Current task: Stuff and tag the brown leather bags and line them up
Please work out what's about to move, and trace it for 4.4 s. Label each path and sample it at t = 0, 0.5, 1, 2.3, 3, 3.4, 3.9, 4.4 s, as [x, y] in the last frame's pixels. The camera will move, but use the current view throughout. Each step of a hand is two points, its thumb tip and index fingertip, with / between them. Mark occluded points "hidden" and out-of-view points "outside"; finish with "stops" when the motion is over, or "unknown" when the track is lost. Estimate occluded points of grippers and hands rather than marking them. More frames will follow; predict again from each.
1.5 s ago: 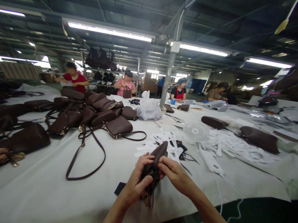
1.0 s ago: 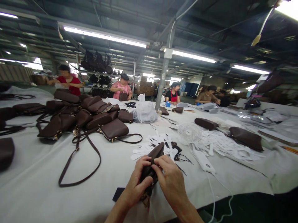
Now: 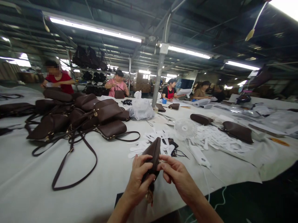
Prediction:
brown leather bag with black tag: [151, 162] [151, 163] [149, 165] [147, 165] [147, 143] [181, 98] hidden hidden
brown leather bag with strap and white stuffing: [112, 129] [112, 129] [112, 129] [112, 129] [112, 129] [112, 129] [112, 128] [120, 130]
left hand: [152, 175]/[157, 169] [151, 172]/[154, 167] [148, 168]/[151, 164] [142, 172]/[141, 164] [112, 175]/[108, 149] [110, 154]/[112, 151] [107, 156]/[111, 153] [103, 151]/[105, 146]
right hand: [160, 162]/[156, 159] [155, 159]/[155, 159] [155, 153]/[154, 158] [139, 170]/[139, 174] [162, 136]/[160, 136] [152, 123]/[149, 121] [111, 136]/[110, 132] [130, 117]/[129, 119]

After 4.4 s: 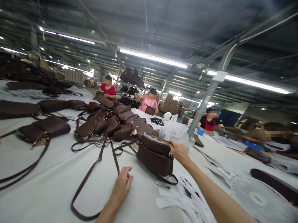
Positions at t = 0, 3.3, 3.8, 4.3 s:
brown leather bag with strap and white stuffing: [155, 156] outside outside outside
left hand: [132, 176]/[134, 170] outside outside outside

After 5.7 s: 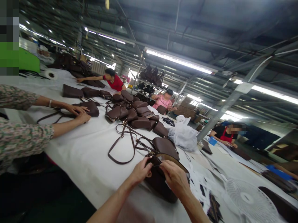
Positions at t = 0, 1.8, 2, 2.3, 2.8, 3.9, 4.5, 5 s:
brown leather bag with strap and white stuffing: [167, 178] [170, 185] [170, 185] [170, 184] [170, 185] [171, 184] [174, 174] [174, 177]
left hand: [152, 165]/[154, 160] [156, 175]/[159, 166] [156, 174]/[160, 169] [156, 173]/[160, 168] [160, 161]/[159, 164] [159, 163]/[161, 167] [161, 176]/[161, 173] [154, 179]/[155, 179]

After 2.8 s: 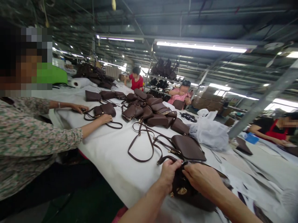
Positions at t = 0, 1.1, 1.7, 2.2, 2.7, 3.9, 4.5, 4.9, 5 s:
brown leather bag with strap and white stuffing: [198, 188] [198, 187] [200, 176] [201, 178] [199, 185] [209, 184] stops
left hand: [183, 161]/[183, 164] [183, 163]/[184, 167] [185, 176]/[186, 174] [178, 179]/[179, 180] [180, 177]/[179, 177] [182, 184]/[181, 183] [185, 183]/[183, 183] [185, 178]/[184, 175] [185, 177]/[186, 177]
right hand: [186, 169]/[189, 175] [190, 169]/[193, 176] [191, 170]/[188, 176] [191, 170]/[189, 176] [189, 168]/[191, 174] [185, 180]/[182, 177] [188, 180]/[183, 180] [187, 177]/[184, 178] [187, 177]/[184, 179]

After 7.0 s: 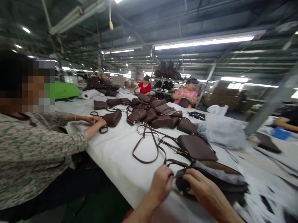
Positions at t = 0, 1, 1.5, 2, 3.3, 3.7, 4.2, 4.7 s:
brown leather bag with strap and white stuffing: [212, 186] [212, 186] [212, 186] [212, 186] [212, 186] [205, 184] [199, 179] [194, 175]
black hang tag with string: [184, 184] hidden hidden hidden [170, 171] [152, 184] [160, 194] [167, 194]

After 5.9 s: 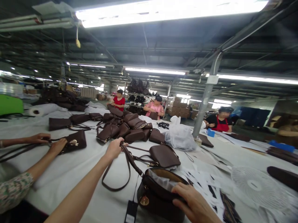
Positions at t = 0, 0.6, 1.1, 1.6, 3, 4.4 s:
brown leather bag with strap and white stuffing: [163, 195] [166, 185] [165, 184] [156, 186] stops
black hang tag with string: [131, 212] hidden hidden hidden [120, 204] [124, 205]
left hand: [128, 145]/[125, 144] [155, 150]/[166, 138] [143, 135]/[140, 140] [133, 129]/[133, 136] [128, 134]/[128, 137] [130, 133]/[128, 138]
right hand: [175, 199]/[173, 199] [161, 139]/[154, 136] [183, 143]/[182, 147] [251, 155]/[241, 152] [180, 181]/[178, 184] [175, 166]/[174, 172]

